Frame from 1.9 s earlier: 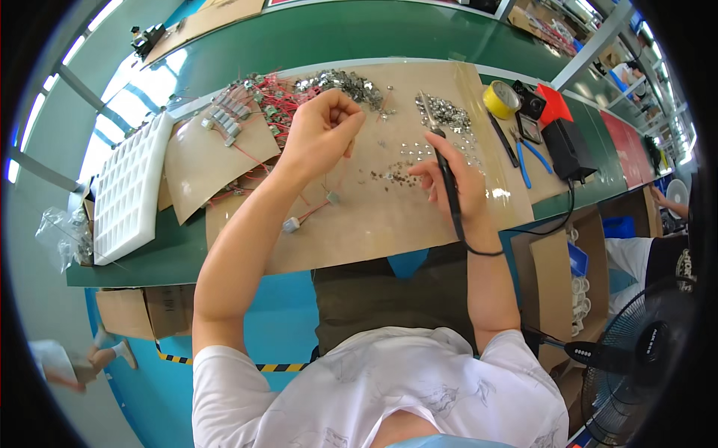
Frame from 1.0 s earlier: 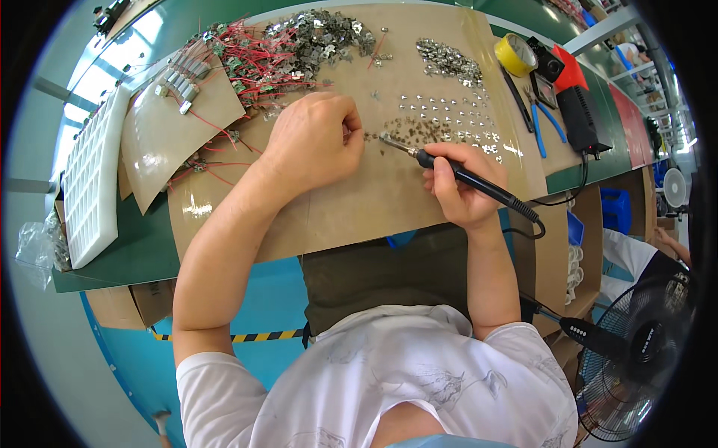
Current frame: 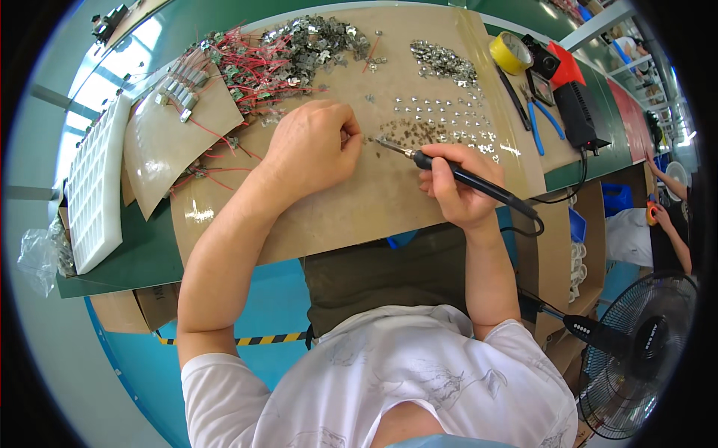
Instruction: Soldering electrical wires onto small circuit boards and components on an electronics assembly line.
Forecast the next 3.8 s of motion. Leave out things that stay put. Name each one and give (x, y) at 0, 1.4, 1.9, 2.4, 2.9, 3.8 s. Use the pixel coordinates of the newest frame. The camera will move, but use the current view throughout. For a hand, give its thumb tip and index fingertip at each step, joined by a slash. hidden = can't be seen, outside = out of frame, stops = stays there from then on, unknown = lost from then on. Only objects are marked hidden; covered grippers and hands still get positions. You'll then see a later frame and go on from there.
black soldering iron: (458, 175) (374, 164) (419, 173) (425, 168) (408, 176) (394, 171)
grey component with red wires and circuit board: hidden (323, 163) (346, 161) (358, 156) (336, 165) (331, 160)
left hand: (350, 135)/(346, 134) (341, 170)/(353, 160) (361, 157)/(359, 153) (365, 176)/(375, 154) (360, 157)/(356, 152) (352, 154)/(354, 147)
right hand: (438, 158)/(429, 147) (360, 170)/(343, 146) (396, 163)/(396, 140) (400, 160)/(404, 137) (391, 166)/(395, 141) (382, 171)/(385, 142)

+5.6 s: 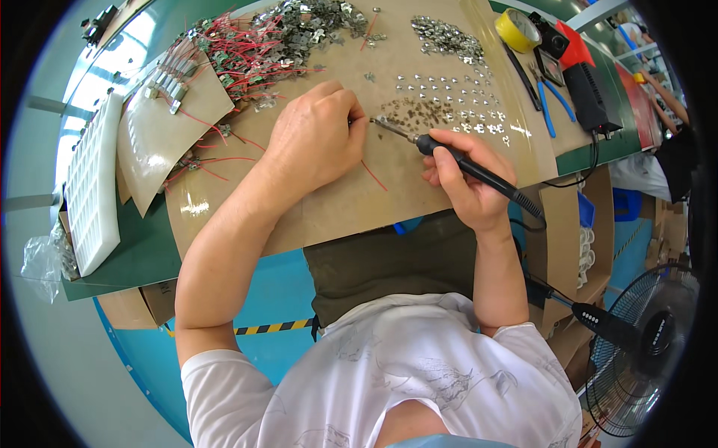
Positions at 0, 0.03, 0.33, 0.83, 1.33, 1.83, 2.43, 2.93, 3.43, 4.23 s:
black soldering iron: (462, 162) (462, 163) (463, 163) (461, 161) (482, 161) (478, 137) (462, 139) (438, 142) (429, 138) (458, 145)
grey component with red wires and circuit board: (350, 148) (350, 148) (351, 148) (351, 147) (354, 149) (356, 150) (357, 150) (334, 142) (393, 125) (393, 125)
left hand: (360, 119)/(351, 119) (359, 119)/(351, 120) (358, 119)/(350, 121) (359, 120)/(351, 118) (356, 123)/(349, 123) (366, 124)/(359, 125) (364, 124)/(356, 125) (337, 114)/(329, 113) (325, 51)/(319, 42) (362, 97)/(354, 98)
right hand: (442, 150)/(435, 132) (441, 150)/(435, 132) (441, 150)/(434, 133) (439, 149)/(434, 128) (465, 147)/(461, 124) (458, 121)/(456, 100) (443, 125)/(436, 101) (432, 130)/(423, 106) (427, 136)/(414, 107) (435, 133)/(440, 106)

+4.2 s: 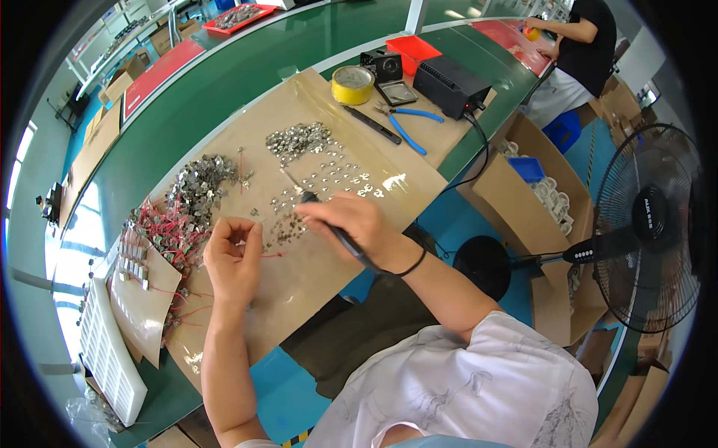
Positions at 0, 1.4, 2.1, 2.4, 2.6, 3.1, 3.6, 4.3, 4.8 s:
black soldering iron: (333, 227) (376, 235) (376, 236) (372, 234) (374, 237) (381, 227) (379, 233) stops
grey component with red wires and circuit board: (254, 262) (259, 253) (263, 248) (264, 246) (266, 246) (257, 246) (262, 250) (264, 247) (257, 246)
left hand: (256, 229)/(252, 234) (285, 238)/(280, 239) unknown
right hand: (315, 228)/(300, 211) (355, 227)/(348, 222) (353, 226)/(346, 222) (351, 225)/(345, 221) (353, 229)/(348, 226) (361, 219)/(351, 215) (357, 223)/(350, 218) (347, 229)/(341, 226) (353, 226)/(346, 220)

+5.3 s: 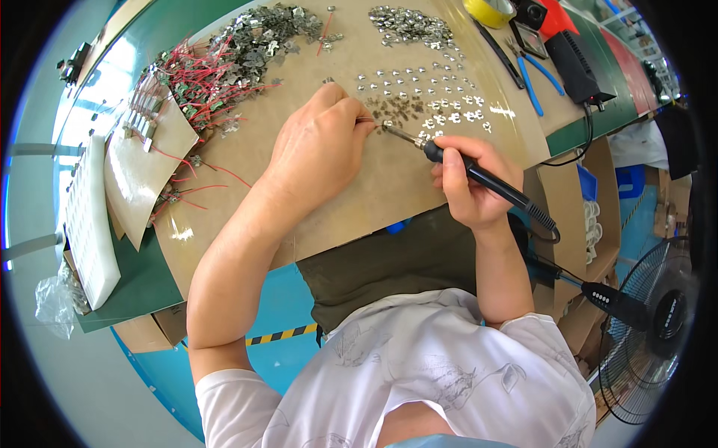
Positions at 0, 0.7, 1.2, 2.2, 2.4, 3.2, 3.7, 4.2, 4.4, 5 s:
black soldering iron: (471, 171) (466, 177) (466, 177) (469, 173) (467, 175) (477, 174) (451, 80) (300, 51) (308, 43) (345, 35)
thin solder wire: hidden hidden hidden hidden hidden hidden (300, 263) (311, 252) (320, 246) (308, 256)
right hand: (448, 148)/(442, 138) (436, 152)/(435, 144) (440, 153)/(435, 145) (447, 149)/(441, 139) (444, 151)/(439, 142) (457, 149)/(449, 137) (413, 54)/(392, 34) (289, 60)/(269, 39) (302, 49)/(273, 39) (342, 43)/(306, 28)

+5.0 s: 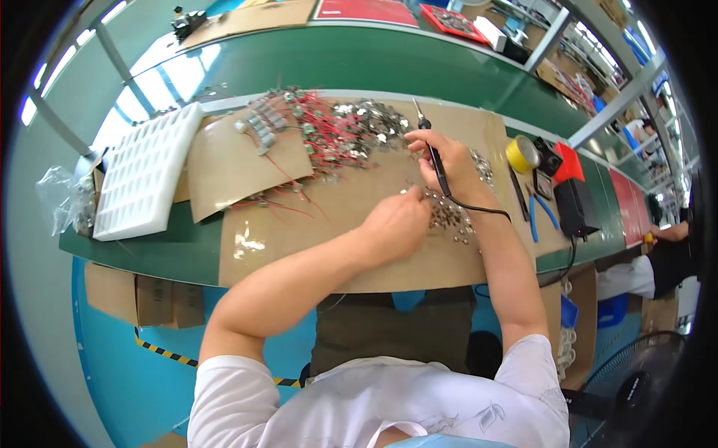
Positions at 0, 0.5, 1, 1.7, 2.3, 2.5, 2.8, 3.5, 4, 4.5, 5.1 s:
black soldering iron: (433, 155) (438, 176) (442, 176) (439, 163) (416, 161) (406, 165) (435, 168) (446, 170) (456, 177) stops
grey component with red wires and circuit board: hidden hidden (385, 212) (385, 212) (385, 212) (385, 212) (384, 207) (231, 143) (119, 150) hidden hidden
thin solder wire: (337, 302) (339, 304) hidden hidden hidden hidden hidden hidden (150, 250) hidden hidden
left hand: (423, 225)/(421, 221) (420, 216)/(424, 212) (405, 181)/(395, 176) (410, 164)/(408, 154) (388, 160)/(377, 147) (369, 205)/(347, 191) (382, 233)/(359, 215) (232, 121)/(225, 128) (116, 143)/(113, 158) (135, 115)/(135, 121) (205, 129)/(202, 129)
right hand: (428, 159)/(412, 138) (434, 176)/(423, 158) (432, 175)/(425, 153) (429, 166)/(426, 136) (412, 176)/(407, 146) (414, 175)/(403, 149) (431, 169)/(421, 149) (437, 172)/(429, 151) (443, 175)/(436, 156) stops

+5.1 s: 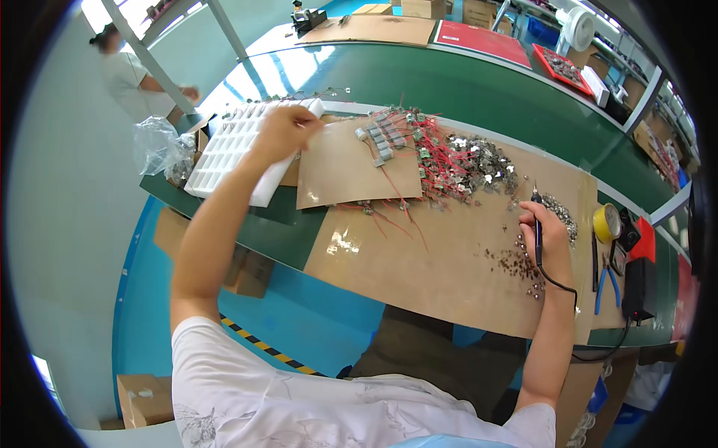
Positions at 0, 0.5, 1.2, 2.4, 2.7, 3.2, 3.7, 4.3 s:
black soldering iron: (537, 230) (516, 219) (516, 234) (510, 256) (535, 272) (535, 301) (532, 300) (529, 300)
grey component with red wires and circuit board: (402, 202) (362, 162) (458, 272) (464, 300) stops
thin solder wire: hidden hidden hidden (424, 244) (420, 252) (421, 268) (415, 278) (411, 277)
left hand: (320, 127)/(316, 126) (347, 143)/(345, 137) (419, 240)/(427, 229) (478, 176)/(470, 179) (474, 195)/(471, 195) (473, 240)/(469, 237) (472, 243)/(469, 241) (467, 245)/(462, 241)
right hand: (528, 226)/(527, 204) (517, 222)/(511, 203) (507, 236)/(504, 219) (501, 255)/(495, 237) (523, 257)/(529, 233) (526, 284)/(524, 274) (522, 282)/(519, 274) (515, 281)/(517, 274)

